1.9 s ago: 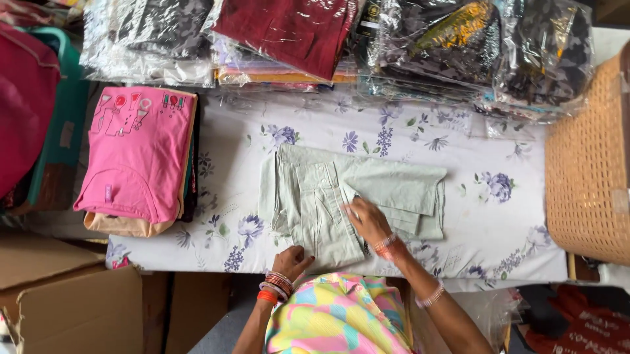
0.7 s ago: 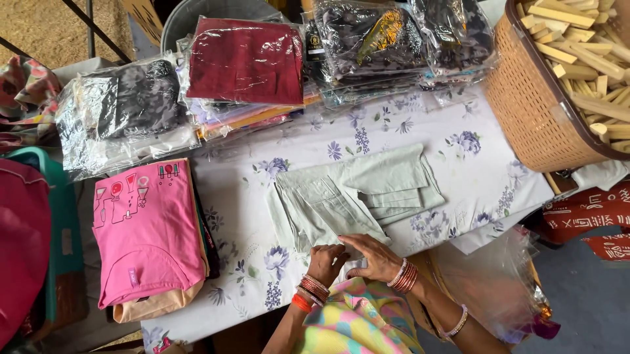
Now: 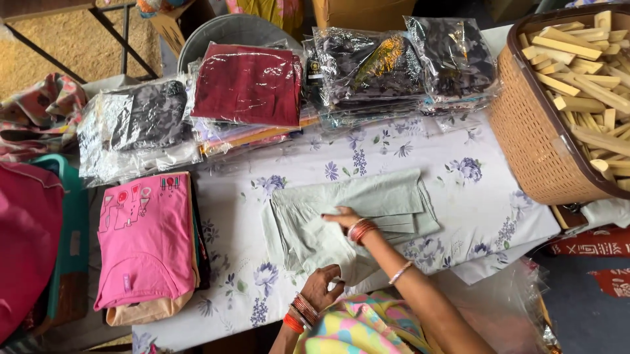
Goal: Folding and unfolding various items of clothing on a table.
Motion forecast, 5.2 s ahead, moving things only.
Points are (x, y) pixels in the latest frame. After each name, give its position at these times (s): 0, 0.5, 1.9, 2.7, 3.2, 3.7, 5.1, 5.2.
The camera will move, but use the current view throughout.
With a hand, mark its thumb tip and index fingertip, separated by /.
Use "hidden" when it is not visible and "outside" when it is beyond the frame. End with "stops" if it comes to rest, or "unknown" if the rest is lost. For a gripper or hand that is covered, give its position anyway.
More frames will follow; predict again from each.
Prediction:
pale green long-sleeved shirt: (345, 220) (363, 205) (350, 208) stops
left hand: (344, 289)/(343, 281) (322, 231)/(318, 227) (309, 220)/(307, 213) (303, 194)/(298, 197) (347, 190)/(341, 173) (323, 202)/(301, 184) (339, 201)/(322, 183) (321, 204)/(299, 188)
right hand: (323, 219)/(331, 206) (444, 146)/(444, 143) (342, 205)/(353, 180) (390, 191)/(400, 185) (373, 189)/(380, 171) (391, 187)/(403, 165) (372, 194)/(380, 172) (382, 192)/(391, 170)

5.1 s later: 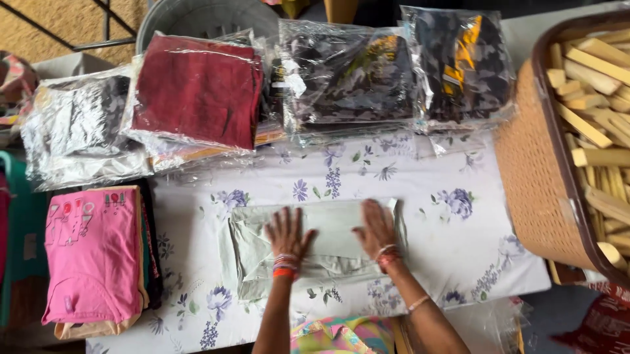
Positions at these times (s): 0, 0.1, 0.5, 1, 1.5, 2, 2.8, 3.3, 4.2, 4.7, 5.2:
pale green long-sleeved shirt: (317, 246) (317, 246) (317, 246) (317, 246) (329, 249) (326, 252) (318, 252) (294, 252) (258, 254) (283, 247) (322, 244)
left hand: (314, 232)/(297, 208) (294, 233)/(271, 212) (296, 229)/(271, 211) (326, 250)/(306, 229) (318, 252)/(299, 233) (313, 261)/(296, 244) (318, 250)/(318, 234) (295, 253)/(319, 246) (284, 307)/(282, 292) (322, 282)/(329, 266) (341, 261)/(343, 250)
right hand: (352, 228)/(365, 202) (364, 226)/(378, 200) (373, 224)/(387, 199) (385, 238)/(419, 230) (383, 238)/(405, 234) (381, 241)/(425, 227) (380, 236)/(389, 229) (318, 240)/(320, 230) (293, 243)/(297, 230) (314, 221)/(332, 209) (359, 214)/(371, 200)

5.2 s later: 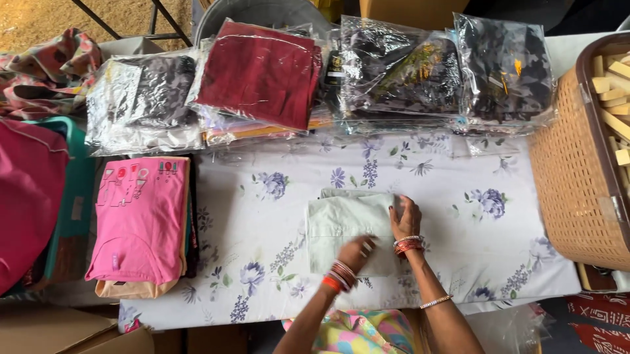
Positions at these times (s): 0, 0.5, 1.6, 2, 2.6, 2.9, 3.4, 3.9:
left hand: (371, 249)/(373, 238) (322, 205)/(323, 203) (340, 271)/(344, 252) (347, 272)/(350, 263) (347, 221)/(342, 197) (342, 215)/(336, 192) (352, 254)/(344, 227) (346, 255)/(347, 254)
right hand: (390, 207)/(403, 195) (385, 202)/(386, 199) (379, 279)/(378, 253) (389, 276)/(392, 264) (366, 216)/(376, 192) (363, 215)/(375, 191) (366, 252)/(375, 226) (386, 243)/(405, 231)

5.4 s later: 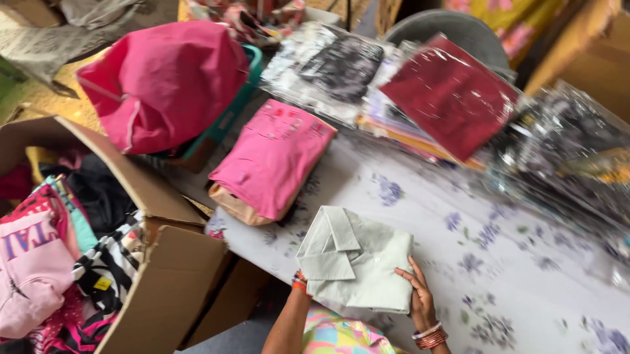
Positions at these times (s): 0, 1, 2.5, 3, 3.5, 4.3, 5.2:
pale green long-sleeved shirt: (356, 261) (281, 153) (272, 157) stops
black and white striped top: (106, 267) (106, 267) (120, 254) (247, 274) (443, 306) (492, 317) outside
left hand: (301, 232)/(326, 226) (261, 192)/(262, 185) (136, 275)/(132, 273) unknown
right hand: (408, 283)/(399, 269) (278, 151)/(275, 131) (358, 269)/(362, 255) (348, 275)/(351, 259) unknown

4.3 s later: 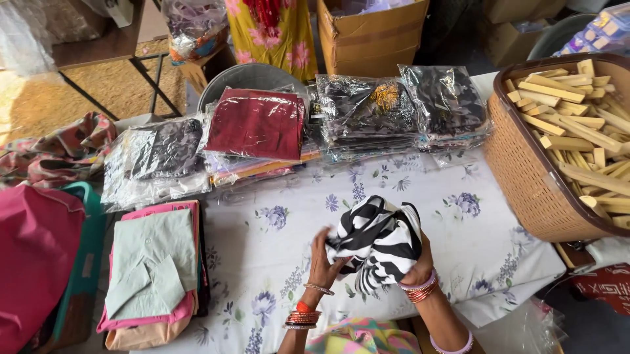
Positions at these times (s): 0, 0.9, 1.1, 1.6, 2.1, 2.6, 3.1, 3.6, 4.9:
black and white striped top: (376, 242) (447, 276) (483, 270) (358, 216) (331, 225) (340, 223) (348, 245) (346, 239) (342, 245)
left hand: (348, 257)/(327, 232) (389, 280)/(391, 283) (428, 272)/(427, 277) (306, 280)/(310, 280) (306, 289)/(280, 276) (307, 283)/(306, 271) (301, 310)/(299, 291) (297, 292)/(284, 275) (294, 226)/(286, 211)
right hand: (411, 219)/(391, 217) (538, 246)/(539, 244) (554, 222)/(560, 217) (330, 192)/(338, 172) (401, 234)/(413, 222) (406, 238)/(414, 234) (420, 280)/(430, 269) (404, 264)/(416, 247) (363, 205)/(366, 186)

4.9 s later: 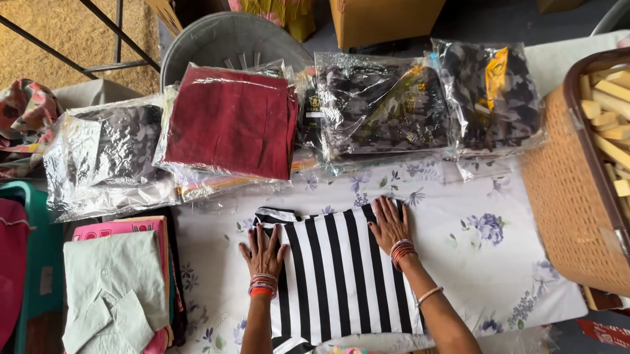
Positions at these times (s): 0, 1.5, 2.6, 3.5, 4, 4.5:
left hand: (286, 245)/(276, 225) (276, 245)/(262, 225) (284, 303)/(268, 281) (311, 306)/(297, 287) (300, 299)/(282, 281) (338, 260)/(327, 236)
right hand: (370, 221)/(376, 198) (379, 216)/(385, 193) (404, 283)/(411, 258) (363, 314)/(372, 285) (408, 280)/(415, 255) (351, 263)/(349, 236)

